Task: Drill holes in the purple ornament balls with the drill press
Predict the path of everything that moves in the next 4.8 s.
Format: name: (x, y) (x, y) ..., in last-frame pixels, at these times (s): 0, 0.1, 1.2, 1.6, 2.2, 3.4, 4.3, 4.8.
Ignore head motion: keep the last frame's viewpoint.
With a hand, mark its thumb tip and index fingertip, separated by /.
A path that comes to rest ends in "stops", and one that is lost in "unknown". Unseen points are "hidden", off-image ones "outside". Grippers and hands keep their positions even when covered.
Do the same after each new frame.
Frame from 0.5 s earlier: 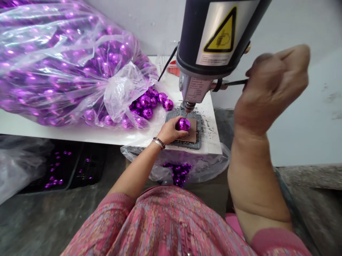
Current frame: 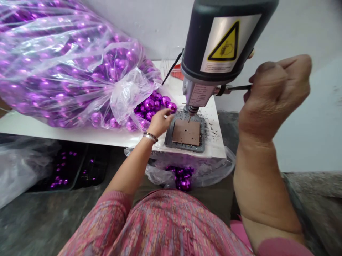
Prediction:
drill press feed lever with red grip: (239, 88) (240, 87) hidden hidden (244, 71) (231, 105) (241, 88) (240, 90)
purple ornament ball: (172, 108) (172, 108) (176, 127) (181, 125) (187, 127) (188, 127) hidden hidden
left hand: (173, 116)/(173, 112) (170, 110)/(168, 105) (178, 127)/(177, 117) (184, 130)/(182, 122) (188, 133)/(188, 123) (189, 134)/(189, 121) unknown

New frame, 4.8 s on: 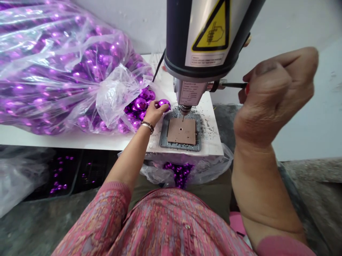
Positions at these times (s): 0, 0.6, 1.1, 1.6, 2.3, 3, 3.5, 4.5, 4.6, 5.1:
drill press feed lever with red grip: (235, 85) (236, 84) (240, 71) (231, 97) (231, 95) (234, 83) (237, 80) (238, 79) (234, 86) (229, 98)
purple ornament ball: hidden (178, 125) (184, 126) (183, 126) (181, 128) (183, 175) hidden hidden hidden hidden
purple ornament ball: (145, 117) (145, 117) (145, 117) (145, 117) (145, 117) hidden hidden (183, 127) stops
right hand: (277, 59)/(257, 83) (270, 56)/(265, 77) outside/(279, 36) (242, 101)/(233, 108) (256, 92)/(242, 100) (295, 37)/(258, 72) (282, 39)/(267, 70) (276, 34)/(269, 63) (263, 61)/(262, 82) (235, 107)/(229, 109)

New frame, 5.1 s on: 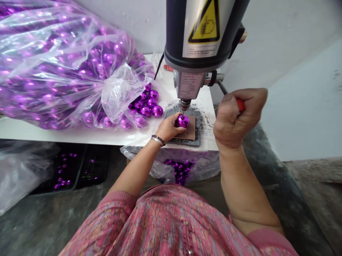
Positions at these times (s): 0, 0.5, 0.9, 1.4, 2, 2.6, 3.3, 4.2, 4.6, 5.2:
drill press feed lever with red grip: (224, 90) (226, 83) (230, 73) (229, 76) (235, 60) (228, 78) (222, 92) (230, 75) stops
purple ornament ball: (183, 122) (181, 122) (185, 143) hidden hidden hidden hidden hidden hidden hidden
purple ornament ball: (158, 111) (158, 111) (156, 111) (161, 110) (180, 119) (182, 122) (181, 121) (170, 167) hidden hidden
purple ornament ball: hidden hidden hidden hidden hidden hidden hidden hidden (155, 114) (172, 119)
left hand: (184, 129)/(182, 114) (183, 129)/(184, 115) (159, 115)/(162, 110) (166, 114)/(162, 106) (181, 125)/(178, 115) (183, 130)/(182, 116) (184, 129)/(183, 115) (145, 113)/(149, 103) (156, 117)/(154, 108) (173, 120)/(174, 116)
right hand: (230, 98)/(225, 101) (250, 76)/(236, 89) (273, 35)/(250, 66) (269, 34)/(258, 65) outside/(272, 24) (249, 60)/(256, 74) (228, 102)/(222, 104) (280, 34)/(250, 65) (272, 43)/(250, 71) (261, 47)/(253, 67)

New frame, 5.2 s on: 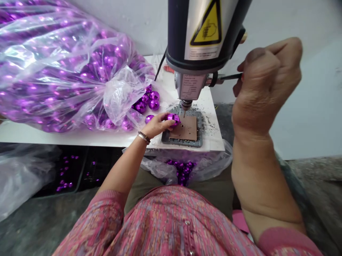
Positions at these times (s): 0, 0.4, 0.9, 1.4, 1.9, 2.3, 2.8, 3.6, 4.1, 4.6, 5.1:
drill press feed lever with red grip: (232, 77) (232, 77) (231, 78) (226, 90) (223, 93) (230, 77) (232, 78) (235, 70) (230, 80) (225, 90) (221, 95)
purple ornament ball: (173, 119) (178, 120) (183, 121) (184, 122) (185, 121) (187, 137) hidden hidden hidden hidden hidden
purple ornament ball: (150, 119) (150, 119) (150, 119) (150, 119) (150, 119) (150, 119) (156, 120) (180, 120) (184, 122) stops
left hand: (175, 121)/(175, 117) (180, 126)/(178, 118) (185, 128)/(184, 114) (186, 129)/(185, 115) (186, 129)/(186, 116) (170, 133)/(174, 122) (157, 124)/(154, 113) (181, 126)/(179, 114) (184, 129)/(185, 115) stops
right hand: (264, 48)/(255, 67) (257, 51)/(256, 68) (257, 59)/(255, 74) (235, 97)/(230, 101) (234, 102)/(226, 106) (276, 38)/(252, 68) (274, 50)/(253, 70) (261, 21)/(266, 47) (255, 58)/(252, 76) (235, 98)/(229, 102) (228, 109)/(221, 110)

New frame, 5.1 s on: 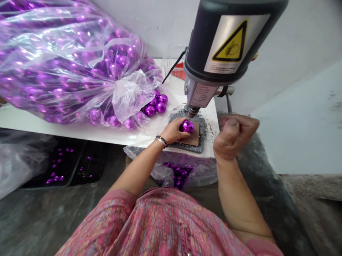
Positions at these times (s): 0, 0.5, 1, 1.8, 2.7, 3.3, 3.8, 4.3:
drill press feed lever with red grip: (229, 105) (241, 91) (242, 92) hidden (246, 71) (238, 92) (233, 98) (230, 103)
purple ornament ball: (188, 127) (187, 140) hidden hidden hidden hidden hidden hidden
purple ornament ball: (150, 110) (150, 110) (154, 109) (176, 122) (187, 126) stops
left hand: (187, 134)/(188, 119) (174, 137)/(179, 125) (156, 115)/(157, 109) (178, 123)/(178, 115) (187, 132)/(188, 121) stops
right hand: (236, 119)/(228, 119) (284, 73)/(256, 87) (277, 79)/(258, 92) unknown

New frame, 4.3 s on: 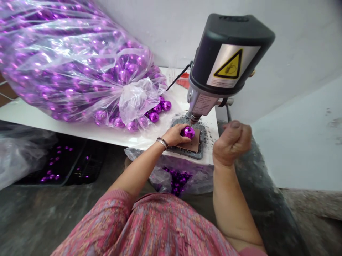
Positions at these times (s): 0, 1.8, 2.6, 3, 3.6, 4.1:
drill press feed lever with red grip: (229, 113) (241, 87) (240, 87) (244, 95) (233, 111) (240, 102)
purple ornament ball: (154, 117) (180, 131) (186, 131) stops
left hand: (189, 140)/(190, 129) (179, 136)/(180, 126) (186, 135)/(187, 130) (187, 138)/(189, 130) (188, 138)/(190, 130) (187, 138)/(187, 126)
right hand: (238, 121)/(224, 128) (271, 32)/(283, 52) (264, 38)/(280, 51) (283, 56)/(281, 86) (241, 119)/(233, 122) (272, 82)/(261, 104)

